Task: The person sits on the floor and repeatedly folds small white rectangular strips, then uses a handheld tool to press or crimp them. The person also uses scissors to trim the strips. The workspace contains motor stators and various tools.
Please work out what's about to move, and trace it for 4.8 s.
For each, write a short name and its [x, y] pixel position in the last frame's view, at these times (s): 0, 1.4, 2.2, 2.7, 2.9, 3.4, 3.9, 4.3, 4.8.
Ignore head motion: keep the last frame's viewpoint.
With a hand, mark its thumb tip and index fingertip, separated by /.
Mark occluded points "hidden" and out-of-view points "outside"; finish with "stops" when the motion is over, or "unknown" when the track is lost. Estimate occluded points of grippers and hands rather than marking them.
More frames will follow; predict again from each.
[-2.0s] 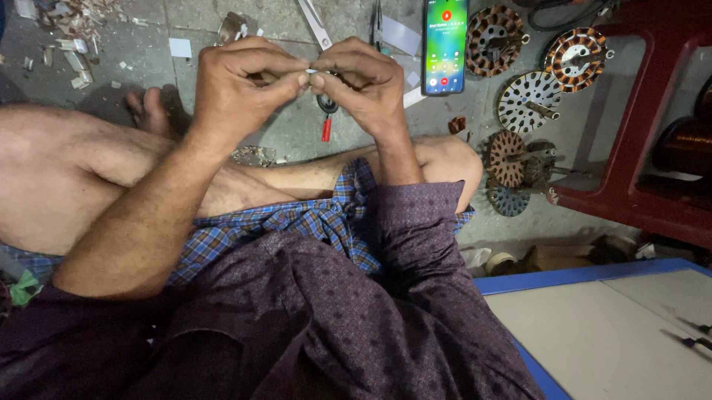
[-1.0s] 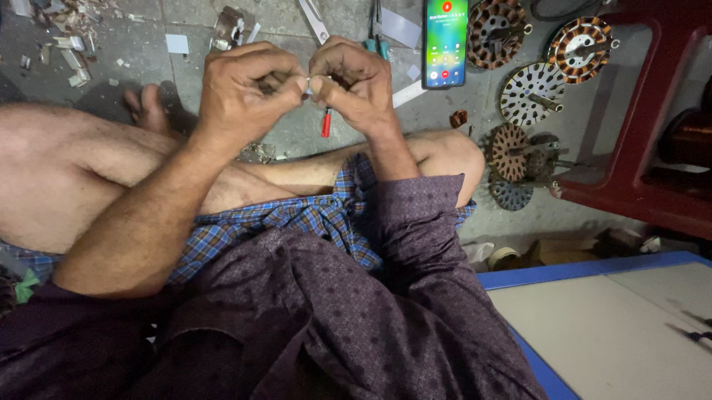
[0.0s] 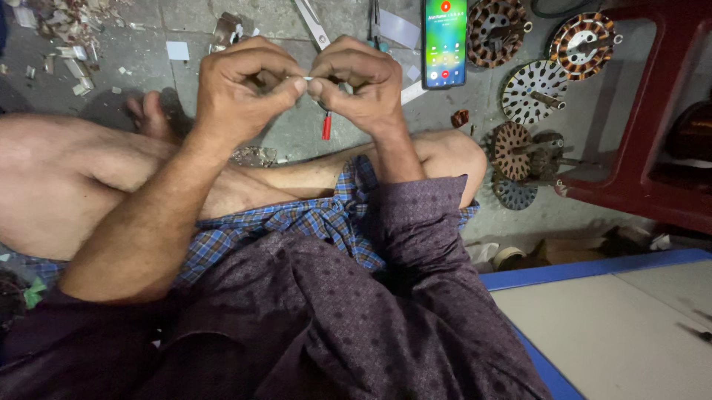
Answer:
small white strip: [307, 79] [302, 67] [262, 73] [274, 87] [285, 90] [300, 77] [311, 67] [316, 68] [318, 69]
black-handled scissors: [323, 41] [323, 41] [335, 80] [400, 151] [422, 127] stops
teal-handled pliers: [376, 38] [376, 38] [376, 38] [376, 38] [376, 38] [367, 34] [363, 65] [351, 65] [339, 74]
red-capped pen: [327, 120] [327, 120] [328, 93] [330, 136] [330, 150] stops
left hand: [304, 81]/[300, 74] [287, 63]/[286, 60] [250, 67]/[235, 78] [257, 85]/[239, 88] [271, 95]/[270, 95] [310, 104]/[307, 101] [305, 97]/[307, 91] [306, 101]/[309, 91] [311, 97]/[312, 91]
right hand: [313, 83]/[316, 72] [329, 72]/[330, 70] [347, 104]/[353, 80] [429, 143]/[444, 135] [381, 113]/[389, 105] [359, 70]/[377, 34] [366, 83]/[366, 65] [358, 83]/[344, 64] [340, 88]/[334, 77]

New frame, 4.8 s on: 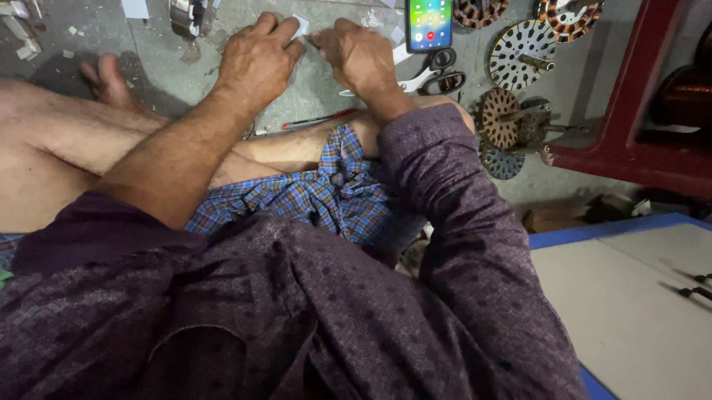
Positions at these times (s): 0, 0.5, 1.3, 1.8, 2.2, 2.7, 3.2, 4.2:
small white strip: [299, 27] [301, 34] [298, 37] [299, 34] [299, 33] [299, 27] [302, 44] [295, 52]
teal-handled pliers: [323, 42] [327, 39] [322, 61] [331, 29] [328, 72] stops
left hand: [293, 58]/[294, 52] [294, 51]/[291, 46] [291, 54]/[289, 49] [294, 52]/[293, 46] [290, 52]/[294, 48] [272, 35]/[284, 15] [301, 45]/[301, 38] [289, 51]/[290, 44]
right hand: [324, 49]/[317, 37] [331, 43]/[324, 31] [321, 70]/[313, 58] [332, 41]/[326, 23] [320, 77]/[319, 69] [304, 46]/[310, 37] [314, 46]/[314, 36] [305, 53]/[302, 42]

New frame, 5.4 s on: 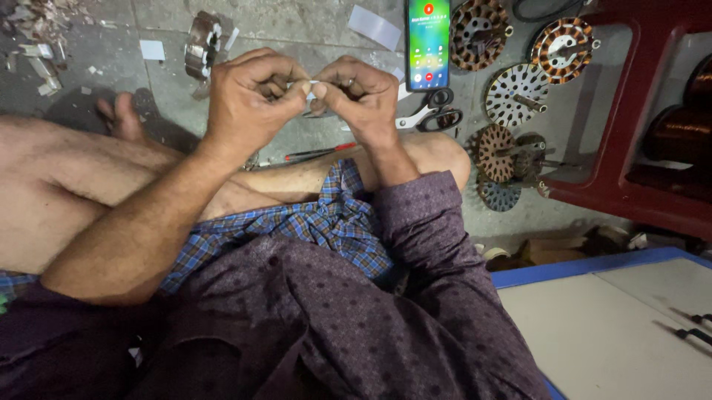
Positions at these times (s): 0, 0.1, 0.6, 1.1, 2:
small white strip: [311, 88] [313, 88] [319, 83] [322, 76] [316, 85]
left hand: [305, 82]/[300, 79] [305, 82]/[302, 79] [313, 82]/[313, 72] [305, 81]/[305, 69] [309, 90]/[308, 84]

